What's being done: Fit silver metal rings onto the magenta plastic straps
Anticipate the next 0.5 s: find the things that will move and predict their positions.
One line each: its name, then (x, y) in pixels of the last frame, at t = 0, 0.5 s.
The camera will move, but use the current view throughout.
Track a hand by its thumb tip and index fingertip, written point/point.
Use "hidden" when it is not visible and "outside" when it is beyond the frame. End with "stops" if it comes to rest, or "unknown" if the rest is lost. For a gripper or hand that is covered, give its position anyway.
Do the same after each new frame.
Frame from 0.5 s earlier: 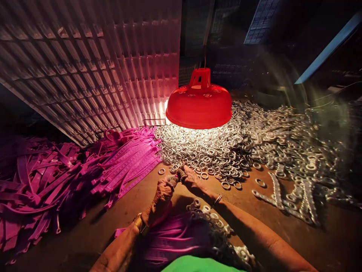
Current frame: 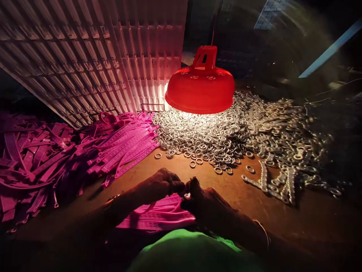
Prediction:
magenta plastic strap: (148, 206) (138, 209)
silver metal ring: (187, 195) (188, 203)
left hand: (188, 186)/(176, 193) (195, 211)/(186, 227)
right hand: (185, 202)/(183, 190) (183, 219)/(182, 217)

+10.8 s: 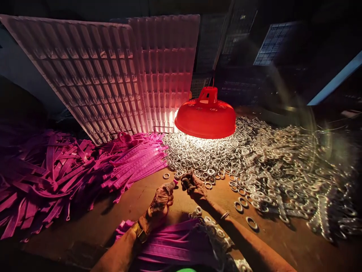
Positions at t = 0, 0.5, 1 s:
magenta plastic strap: hidden (171, 206) (163, 221)
silver metal ring: (183, 178) (184, 181) (190, 199)
right hand: (184, 182)/(182, 182) (185, 186)/(183, 189) (188, 205)/(184, 195)

